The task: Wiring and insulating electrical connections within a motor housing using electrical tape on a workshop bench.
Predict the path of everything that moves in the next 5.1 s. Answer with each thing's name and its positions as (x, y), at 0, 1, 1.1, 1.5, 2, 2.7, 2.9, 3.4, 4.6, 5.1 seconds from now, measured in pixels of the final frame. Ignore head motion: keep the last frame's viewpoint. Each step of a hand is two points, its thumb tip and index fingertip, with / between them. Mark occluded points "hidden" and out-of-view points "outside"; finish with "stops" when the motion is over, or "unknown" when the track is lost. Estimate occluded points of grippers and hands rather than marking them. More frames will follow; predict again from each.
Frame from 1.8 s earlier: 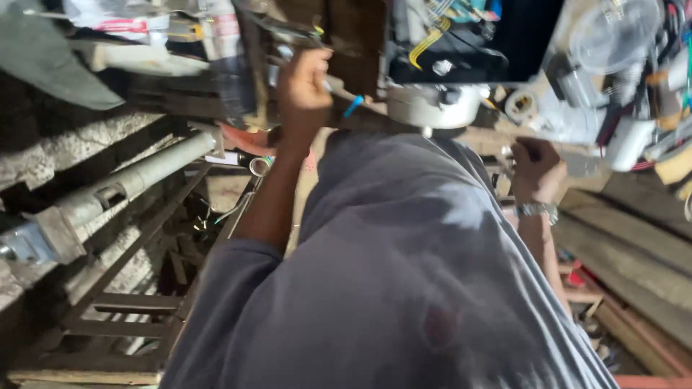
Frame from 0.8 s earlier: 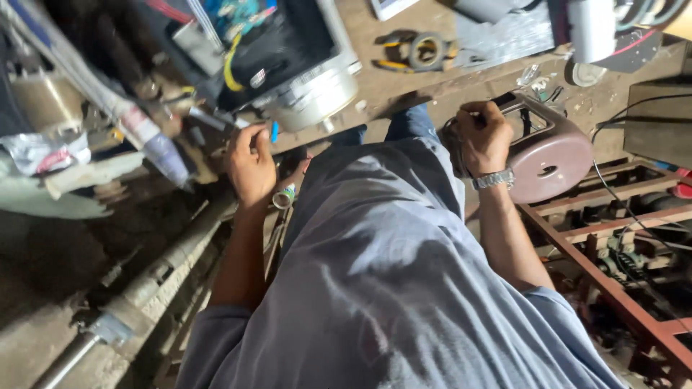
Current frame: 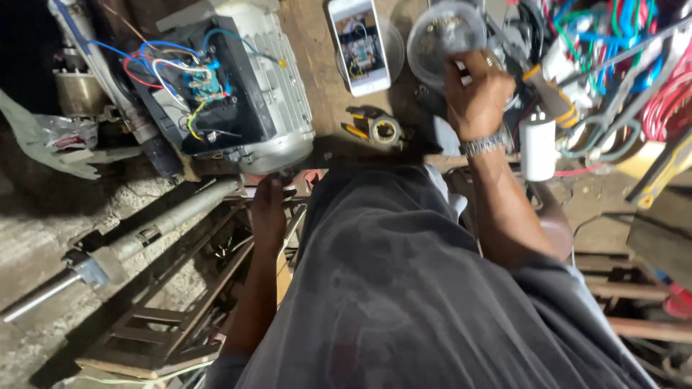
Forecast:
left hand: (275, 181)/(281, 175) (292, 188)/(294, 193) (294, 206)/(292, 209) (276, 255)/(282, 253) (300, 270)/(303, 269) (330, 244)/(319, 231) (332, 247)/(317, 233) (331, 273)/(329, 270) (337, 270)/(323, 256) (345, 270)/(330, 259)
right hand: (452, 63)/(448, 59) (394, 147)/(387, 145) (411, 143)/(401, 132) (371, 157)/(375, 127) (399, 220)/(394, 213) (419, 183)/(408, 170) (414, 181)/(409, 173) (418, 200)/(418, 195) (362, 269)/(384, 257) (371, 269)/(392, 258)

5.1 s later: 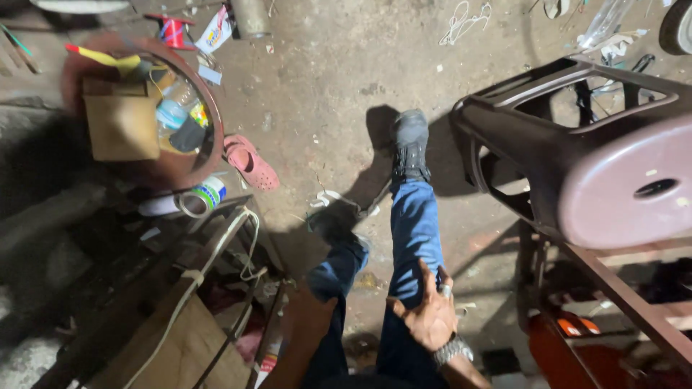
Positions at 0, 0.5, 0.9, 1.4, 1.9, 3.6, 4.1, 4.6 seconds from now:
left hand: (338, 300)/(306, 283) (342, 307)/(309, 292) (360, 314)/(326, 303) (397, 365)/(356, 327) (361, 355)/(325, 335) (293, 246)/(275, 242) outside/(207, 367) unknown
right hand: (391, 301)/(424, 260) (398, 300)/(431, 251) (414, 288)/(440, 227) (416, 242)/(433, 188) (408, 233)/(419, 191) (297, 81)/(293, 76) outside unknown

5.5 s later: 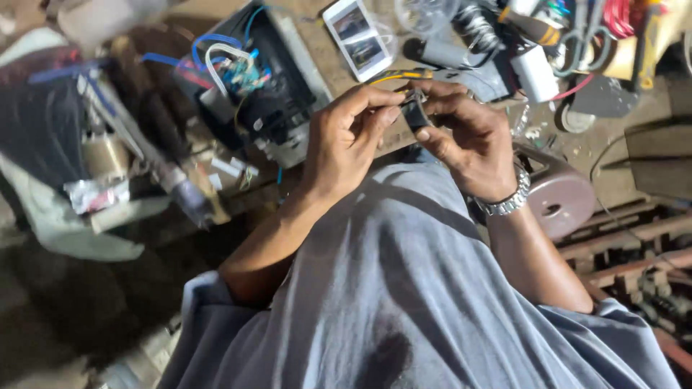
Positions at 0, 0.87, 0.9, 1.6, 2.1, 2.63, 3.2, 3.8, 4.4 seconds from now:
roll of black electrical tape: (416, 113) (475, 39) (477, 38) (459, 53) (457, 49) (474, 25) (497, 7) outside outside
short black wire with ring terminals: (407, 95) (482, 30) (482, 27) (471, 44) (468, 40) (463, 36) (473, 8) (473, 15) (476, 14)
left hand: (396, 105)/(405, 95) (473, 35)/(468, 45) (473, 35)/(468, 44) (462, 53)/(469, 48) (457, 29)/(448, 34) (457, 39)/(453, 38) (456, 5)/(459, 7) (455, 10)/(464, 18) (464, 20)/(468, 13)
right hand: (416, 130)/(421, 113) (492, 62)/(478, 51) (493, 56)/(481, 42) (479, 44)/(479, 57) (466, 63)/(462, 44) (466, 52)/(472, 47) (478, 37)/(480, 12) (484, 14)/(475, 10) (489, 11)/(485, 11)

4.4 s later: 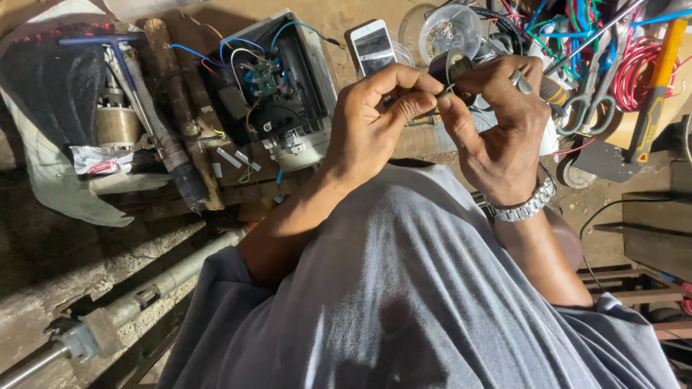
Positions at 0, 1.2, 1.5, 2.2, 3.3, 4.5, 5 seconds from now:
roll of black electrical tape: (460, 76) (449, 80) (440, 80) (446, 86) (452, 87) (431, 89) (449, 85)
short black wire with ring terminals: (442, 93) (466, 114) (462, 112) (435, 95) (436, 95) (420, 86) (431, 82)
left hand: (432, 96)/(438, 90) (444, 99)/(440, 101) (437, 94)/(434, 100) (426, 92)/(420, 96) (426, 88)/(428, 95) (415, 79)/(412, 85) (429, 91)/(425, 90)
right hand: (447, 96)/(453, 91) (482, 124)/(519, 118) (479, 121)/(543, 58) (436, 118)/(440, 98) (435, 101)/(445, 98) (411, 98)/(423, 100) (432, 91)/(441, 96)

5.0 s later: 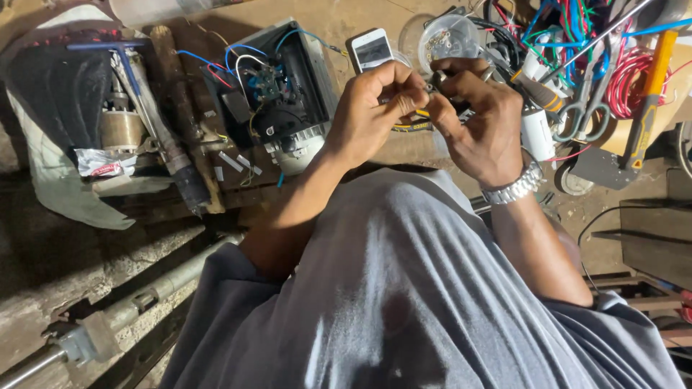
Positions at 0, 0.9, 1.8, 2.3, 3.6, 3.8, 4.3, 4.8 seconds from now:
roll of black electrical tape: (447, 91) (457, 94) (437, 110) hidden (512, 96) (507, 98) (511, 110) (516, 121)
short black wire with ring terminals: (429, 88) (434, 87) (428, 153) hidden (489, 94) (479, 86) hidden hidden
left hand: (427, 96)/(423, 95) (426, 83)/(428, 87) (438, 80)/(443, 92) (439, 77)/(448, 92) (489, 103)/(483, 101) (478, 91)/(471, 101) (449, 62)/(451, 66) (417, 22)/(409, 14)
right hand: (430, 96)/(438, 101) (432, 93)/(451, 90) (438, 90)/(438, 100) (437, 90)/(436, 99) (501, 95)/(504, 97) (487, 94)/(494, 96) (464, 98)/(469, 86) (486, 119)/(519, 114)

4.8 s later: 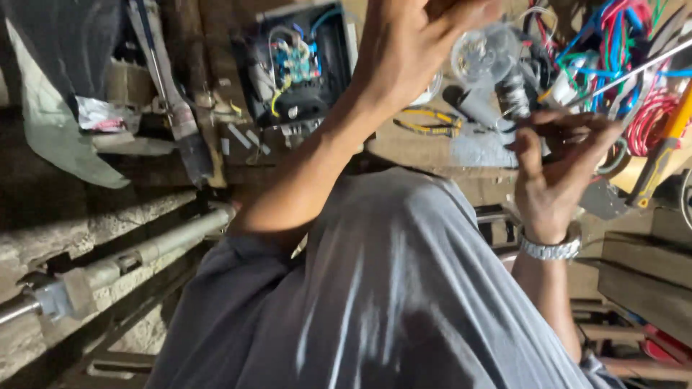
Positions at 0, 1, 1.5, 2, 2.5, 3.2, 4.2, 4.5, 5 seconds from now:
roll of black electrical tape: (560, 138) (439, 157) (458, 123) (488, 122) (509, 116) (442, 121) (419, 88) (421, 88) (424, 84)
short black wire with ring terminals: hidden hidden (462, 99) (464, 97) (477, 101) (413, 105) (410, 77) (416, 76) (416, 75)
left hand: (487, 14)/(480, 4) (381, 22)/(390, 25) (400, 93)/(395, 54) (456, 88)/(461, 91) (497, 120)/(486, 112) (425, 119)/(418, 115) (390, 95)/(403, 82) (388, 95)/(410, 74) (409, 89)/(410, 82)
right hand: (529, 132)/(565, 132) (441, 123)/(431, 112) (450, 109)/(452, 110) (513, 86)/(505, 89) (538, 89)/(528, 92) (434, 124)/(440, 128) (419, 94)/(415, 98) (422, 92)/(416, 98) (415, 92)/(411, 91)

